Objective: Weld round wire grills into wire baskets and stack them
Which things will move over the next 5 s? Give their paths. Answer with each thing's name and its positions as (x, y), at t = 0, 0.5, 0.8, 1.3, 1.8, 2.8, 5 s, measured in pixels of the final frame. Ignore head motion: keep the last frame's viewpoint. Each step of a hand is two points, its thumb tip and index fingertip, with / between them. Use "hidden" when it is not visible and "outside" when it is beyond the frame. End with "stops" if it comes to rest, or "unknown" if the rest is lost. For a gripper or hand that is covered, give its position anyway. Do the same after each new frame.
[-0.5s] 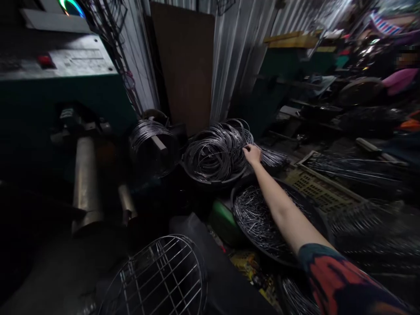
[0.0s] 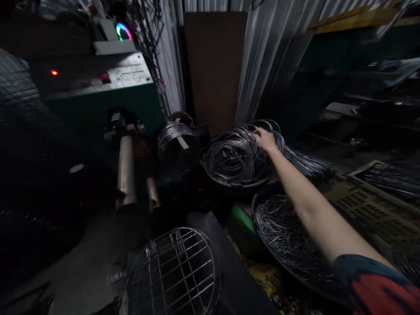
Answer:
round wire basket: (173, 275) (173, 275) (173, 275) (176, 284) (184, 276) (184, 273) (166, 285)
thin wire ring: hidden outside (93, 306) (178, 288) (182, 279) (180, 277) (166, 285)
right hand: (251, 131)/(252, 132) (195, 273)/(186, 255) outside (226, 250)/(224, 245) (208, 247)/(209, 237) (211, 245)/(210, 238) (245, 242)/(241, 237)

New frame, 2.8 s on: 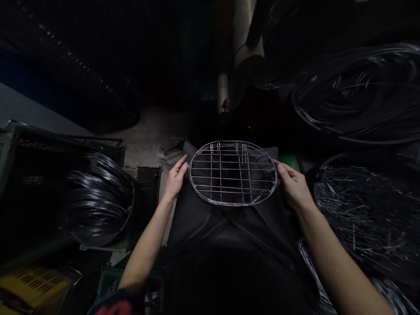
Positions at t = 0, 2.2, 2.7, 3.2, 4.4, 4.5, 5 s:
round wire basket: (232, 173) (220, 173) (236, 172) hidden (235, 149) (234, 144) (237, 136)
thin wire ring: (232, 174) (214, 174) (227, 174) hidden hidden hidden hidden
left hand: (186, 165)/(186, 156) (187, 152)/(183, 141) (229, 147)/(229, 132) unknown
right hand: (277, 166)/(270, 162) (312, 182)/(303, 176) (345, 181)/(342, 181) (342, 176)/(343, 178) (233, 168)/(226, 160) (234, 162)/(226, 154) (237, 150)/(230, 143)

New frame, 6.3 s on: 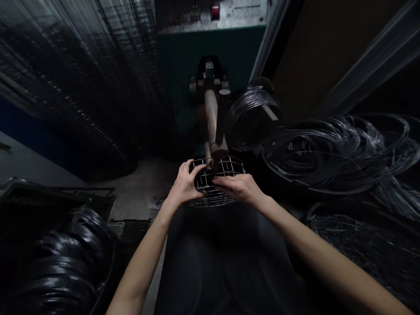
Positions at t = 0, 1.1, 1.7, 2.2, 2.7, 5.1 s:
round wire basket: (217, 181) (212, 175) (210, 194) (219, 194) (220, 190) hidden
left hand: (202, 193)/(204, 167) (199, 190)/(184, 158) (199, 211)/(189, 181) (208, 209)/(207, 184) (211, 205)/(207, 179) unknown
right hand: (219, 187)/(213, 183) (252, 179)/(244, 182) (235, 219)/(231, 210) (225, 208)/(215, 201) (230, 201)/(216, 194) (401, 269)/(394, 266)

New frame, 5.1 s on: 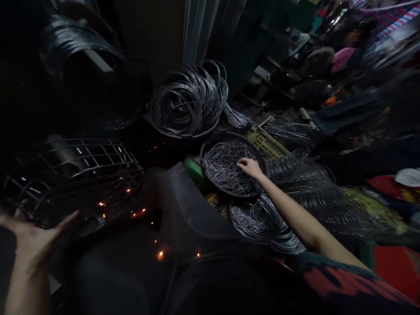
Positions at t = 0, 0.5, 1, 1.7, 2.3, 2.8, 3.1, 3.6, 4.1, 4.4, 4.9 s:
round wire basket: hidden hidden hidden (107, 214) (90, 219) (84, 211) (84, 211) (85, 215) (77, 207) (72, 200) (72, 193)
right hand: (238, 162)/(236, 163) (237, 156)/(235, 157) (222, 160)/(225, 165) (123, 219)/(124, 214) (106, 226)/(91, 231) (96, 217)/(85, 220) (97, 215)/(84, 219) (92, 213)/(82, 211) (79, 194)/(85, 191) (73, 183)/(74, 181) (94, 172)/(95, 176)

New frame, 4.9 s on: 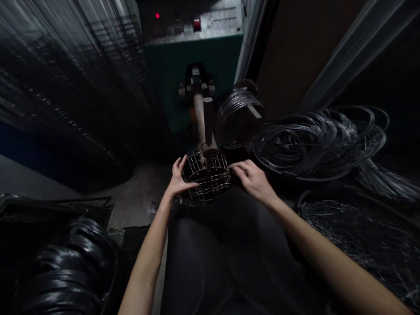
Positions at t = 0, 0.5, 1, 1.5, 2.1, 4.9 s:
round wire basket: (205, 174) (203, 181) (211, 193) (208, 189) (205, 188) (209, 190)
left hand: (198, 185)/(185, 158) (194, 196)/(170, 170) (211, 211)/(210, 185) (207, 203)/(204, 177) (207, 200)/(203, 173) (199, 209)/(186, 183)
right hand: (234, 169)/(229, 171) (257, 226)/(254, 228) (217, 204)/(215, 201) (218, 197)/(211, 191) (217, 192)/(210, 187) (319, 214)/(316, 215)

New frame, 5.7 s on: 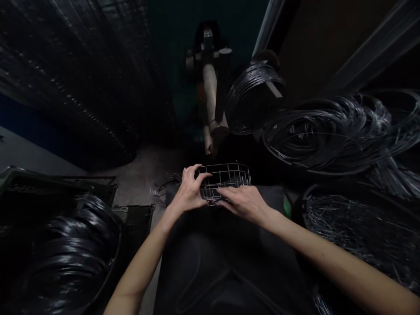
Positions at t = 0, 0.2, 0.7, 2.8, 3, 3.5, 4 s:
round wire basket: (222, 183) (222, 179) (222, 175) hidden (209, 165) (212, 181) (218, 178)
left hand: (213, 200)/(211, 176) (211, 195)/(209, 171) (212, 192)/(208, 167) unknown
right hand: (220, 197)/(218, 193) (222, 192)/(215, 189) (224, 186)/(216, 184) (261, 212)/(259, 217) (254, 204)/(247, 198) (214, 194)/(210, 185) (227, 190)/(214, 183)

